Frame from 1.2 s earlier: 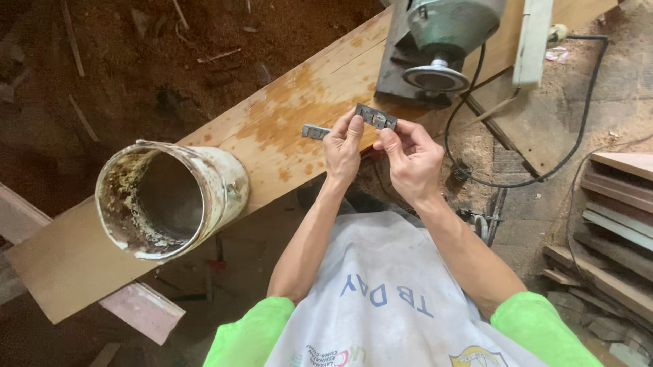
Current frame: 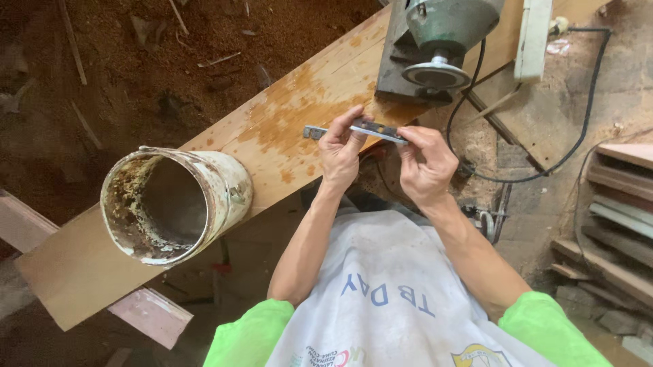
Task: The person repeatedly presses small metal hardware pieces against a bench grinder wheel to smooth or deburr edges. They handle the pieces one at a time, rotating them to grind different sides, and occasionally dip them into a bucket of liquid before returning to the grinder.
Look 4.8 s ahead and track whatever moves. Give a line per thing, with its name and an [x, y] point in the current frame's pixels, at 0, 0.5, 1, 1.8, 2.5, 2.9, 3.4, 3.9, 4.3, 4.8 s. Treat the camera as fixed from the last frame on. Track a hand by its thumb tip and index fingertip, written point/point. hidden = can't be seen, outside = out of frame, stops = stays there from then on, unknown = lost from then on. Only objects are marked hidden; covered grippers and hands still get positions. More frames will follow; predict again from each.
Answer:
slotted metal planer blade: [379, 131] [398, 111] [404, 89] [416, 89] [424, 90] [418, 90] [412, 88] [367, 114] [331, 134] [323, 135]
left hand: [362, 128]/[358, 108] [380, 112]/[382, 102] [382, 88]/[387, 82] [398, 88]/[399, 80] [405, 91]/[403, 84] [401, 91]/[400, 86] [394, 90]/[395, 81] [353, 115]/[352, 101] [322, 137]/[324, 121] [315, 140]/[318, 124]
right hand: [398, 136]/[403, 128] [418, 114]/[421, 110] [417, 93]/[419, 96] [429, 92]/[429, 92] [438, 93]/[435, 91] [433, 94]/[431, 91] [426, 93]/[428, 94] [383, 124]/[385, 119] [332, 154]/[339, 140] [322, 158]/[330, 142]

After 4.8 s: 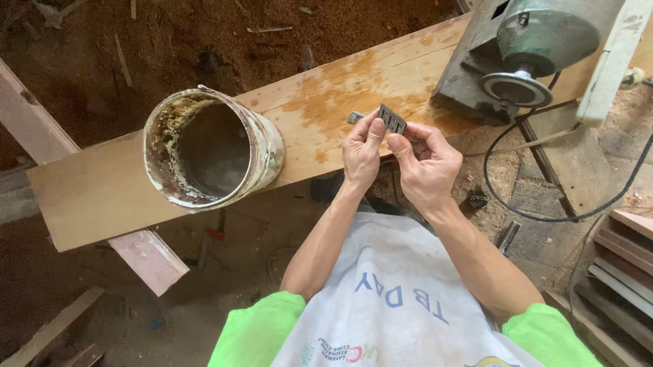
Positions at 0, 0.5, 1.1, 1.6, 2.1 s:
slotted metal planer blade: [392, 119] [393, 118] [377, 111] [363, 105] [458, 80]
left hand: [379, 123]/[382, 109] [382, 121]/[387, 109] [324, 166]/[327, 162] [352, 123]/[350, 108] [438, 81]/[437, 70]
right hand: [393, 139]/[403, 127] [400, 133]/[406, 125] [206, 172]/[213, 169] [371, 102]/[372, 92] [470, 102]/[485, 83]

